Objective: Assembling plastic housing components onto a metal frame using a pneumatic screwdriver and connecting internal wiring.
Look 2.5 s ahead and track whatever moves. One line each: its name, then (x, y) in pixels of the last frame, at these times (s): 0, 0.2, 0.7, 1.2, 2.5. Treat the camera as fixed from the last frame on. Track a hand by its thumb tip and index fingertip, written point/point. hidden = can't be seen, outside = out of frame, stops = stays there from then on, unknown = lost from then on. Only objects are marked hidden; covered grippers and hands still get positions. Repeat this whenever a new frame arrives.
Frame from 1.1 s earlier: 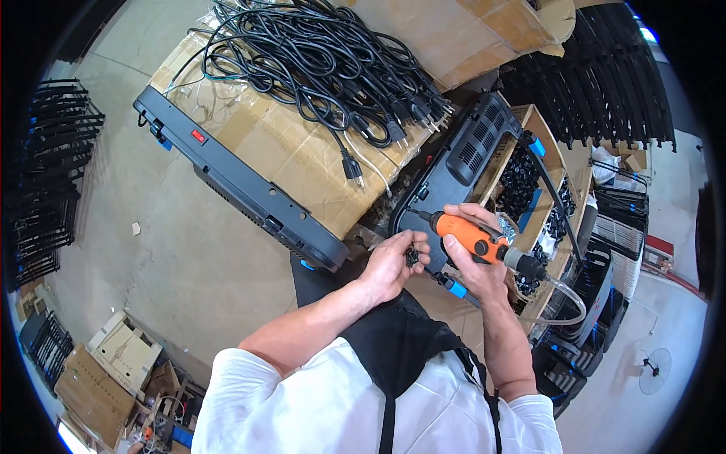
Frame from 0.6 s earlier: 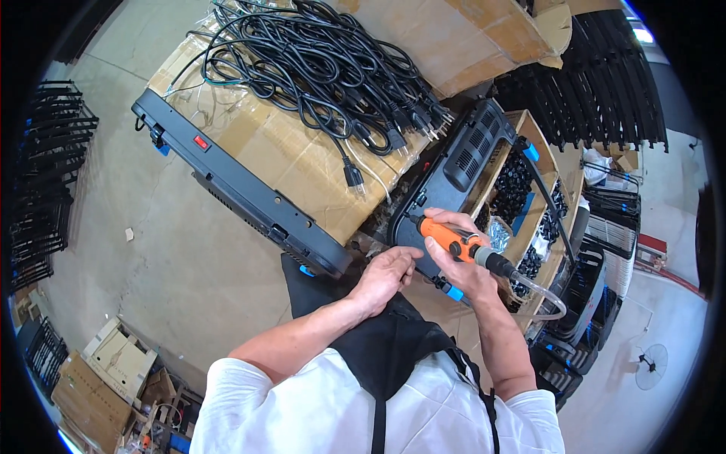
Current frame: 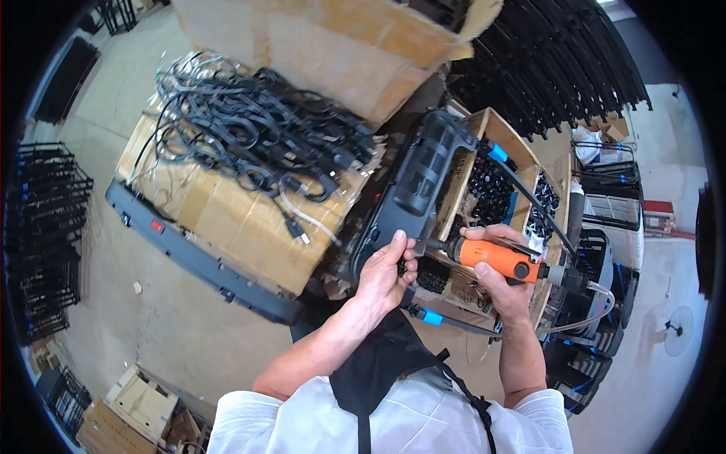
orange pneumatic screwdriver: (499, 260) (530, 226) (549, 167) (526, 139) (534, 131)
handful of small black screws: (402, 267) (445, 228) (486, 177) (477, 192) (466, 154)
left hand: (400, 233)/(412, 243) (440, 196)/(452, 203) (480, 152)/(490, 160) (477, 171)/(484, 178) (455, 131)/(466, 134)
right hand: (479, 267)/(491, 229) (511, 232)/(521, 198) (535, 167)/(539, 145) (511, 140)/(513, 122) (520, 134)/(519, 112)

